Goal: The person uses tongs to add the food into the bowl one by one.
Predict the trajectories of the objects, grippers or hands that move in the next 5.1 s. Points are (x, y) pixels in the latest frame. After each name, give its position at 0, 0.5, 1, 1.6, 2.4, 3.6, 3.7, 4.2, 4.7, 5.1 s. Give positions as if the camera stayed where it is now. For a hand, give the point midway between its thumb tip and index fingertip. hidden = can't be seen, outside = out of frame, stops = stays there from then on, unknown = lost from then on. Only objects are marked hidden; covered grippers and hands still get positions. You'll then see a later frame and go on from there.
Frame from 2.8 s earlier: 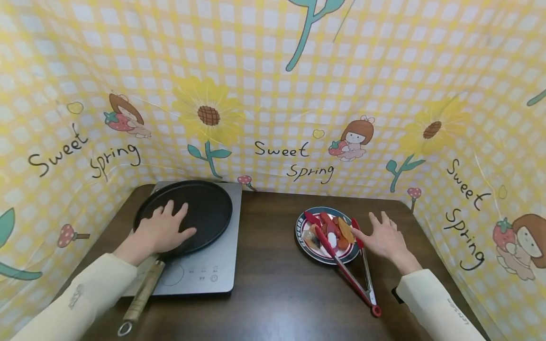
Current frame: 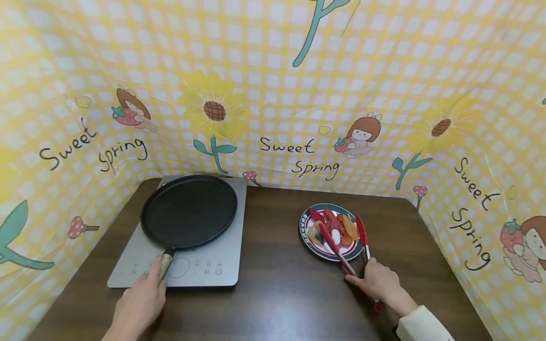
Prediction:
red and steel tongs: (357, 261) (361, 259) (369, 253) (363, 251) (351, 261) (345, 263) stops
right hand: (348, 274) (353, 269) (360, 260) (354, 257) (342, 265) stops

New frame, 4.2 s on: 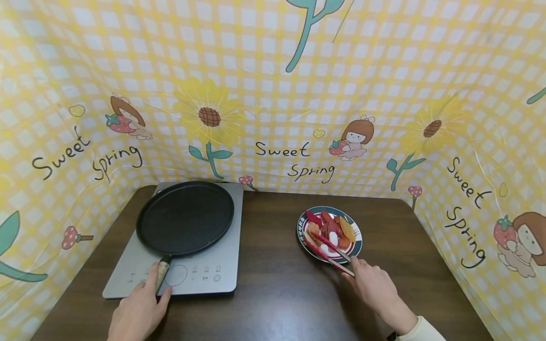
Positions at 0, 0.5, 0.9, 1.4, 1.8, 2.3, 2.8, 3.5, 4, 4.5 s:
red and steel tongs: (344, 265) (344, 265) (344, 262) (344, 261) (343, 261) (343, 260) (347, 253) (327, 241) (304, 237) (279, 235)
beige and black mussel: (317, 242) (317, 242) (319, 242) hidden hidden hidden (316, 222) (298, 205) (274, 203) (248, 202)
right hand: (337, 270) (337, 270) (338, 268) (339, 269) (336, 269) (337, 271) (338, 264) (319, 252) (296, 246) (271, 246)

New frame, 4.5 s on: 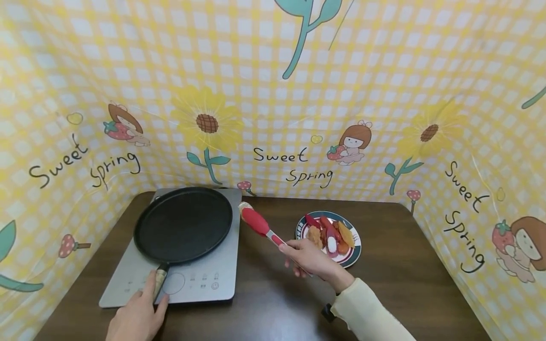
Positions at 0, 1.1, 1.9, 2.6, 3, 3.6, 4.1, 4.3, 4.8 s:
red and steel tongs: (277, 241) (233, 243) (221, 241) (210, 236) (208, 237) (201, 233) (209, 232) (206, 234) (202, 232)
beige and black mussel: (246, 208) (202, 217) (192, 219) (181, 217) (179, 218) (177, 213) (180, 212) (175, 215) (174, 220)
right hand: (269, 252) (228, 251) (217, 250) (208, 247) (206, 248) (200, 245) (205, 242) (203, 244) (200, 243)

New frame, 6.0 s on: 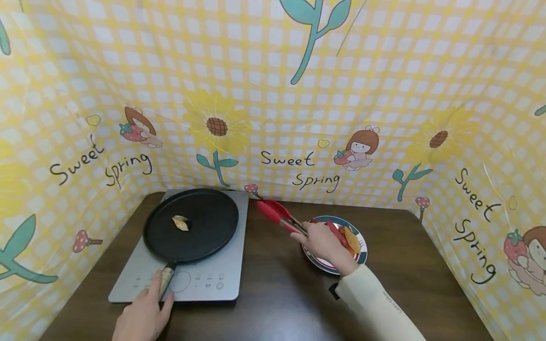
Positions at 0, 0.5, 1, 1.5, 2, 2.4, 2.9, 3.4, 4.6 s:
red and steel tongs: (292, 224) (330, 239) (342, 256) (342, 263) (341, 265) (340, 265) (340, 264) (342, 263) (348, 253)
orange fried chicken piece: (319, 243) (319, 243) (319, 243) (319, 243) (319, 243) (319, 243) (319, 242) (318, 239) (324, 230)
right hand: (286, 236) (320, 249) (334, 262) (335, 268) (335, 269) (337, 274) (337, 270) (335, 269) (337, 263)

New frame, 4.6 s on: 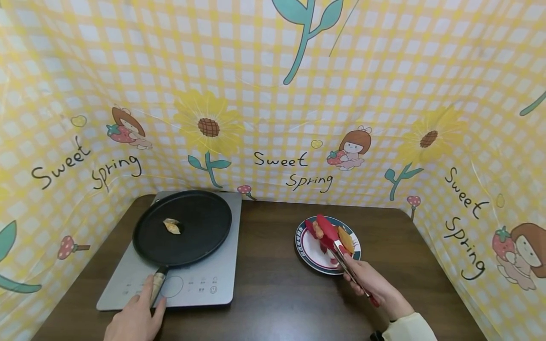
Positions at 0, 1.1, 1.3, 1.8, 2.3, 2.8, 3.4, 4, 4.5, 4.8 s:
red and steel tongs: (342, 253) (300, 244) (288, 243) (266, 241) (246, 238) (238, 235) (230, 236) (223, 233) (220, 230) (217, 228)
orange fried chicken piece: (318, 230) (275, 221) (260, 221) (239, 222) (220, 222) (213, 221) (208, 222) (203, 219) (200, 218) (198, 216)
right hand: (332, 263) (291, 253) (279, 252) (257, 249) (240, 247) (232, 244) (227, 243) (221, 240) (217, 238) (215, 235)

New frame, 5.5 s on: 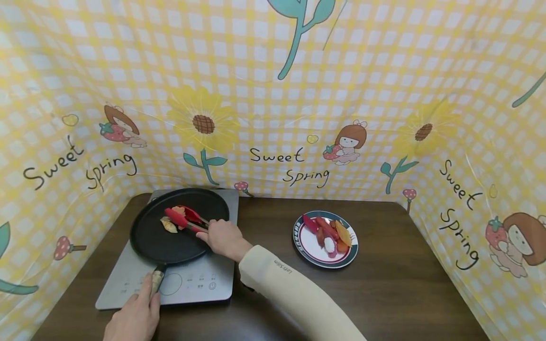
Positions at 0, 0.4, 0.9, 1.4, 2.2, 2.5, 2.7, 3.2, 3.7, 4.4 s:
red and steel tongs: (200, 226) (198, 227) (206, 224) (207, 224) (215, 218) (231, 215) (240, 214) (262, 214) (295, 214) (337, 227)
right hand: (198, 233) (197, 233) (204, 231) (205, 231) (214, 227) (229, 222) (238, 222) (258, 222) (292, 224) (330, 231)

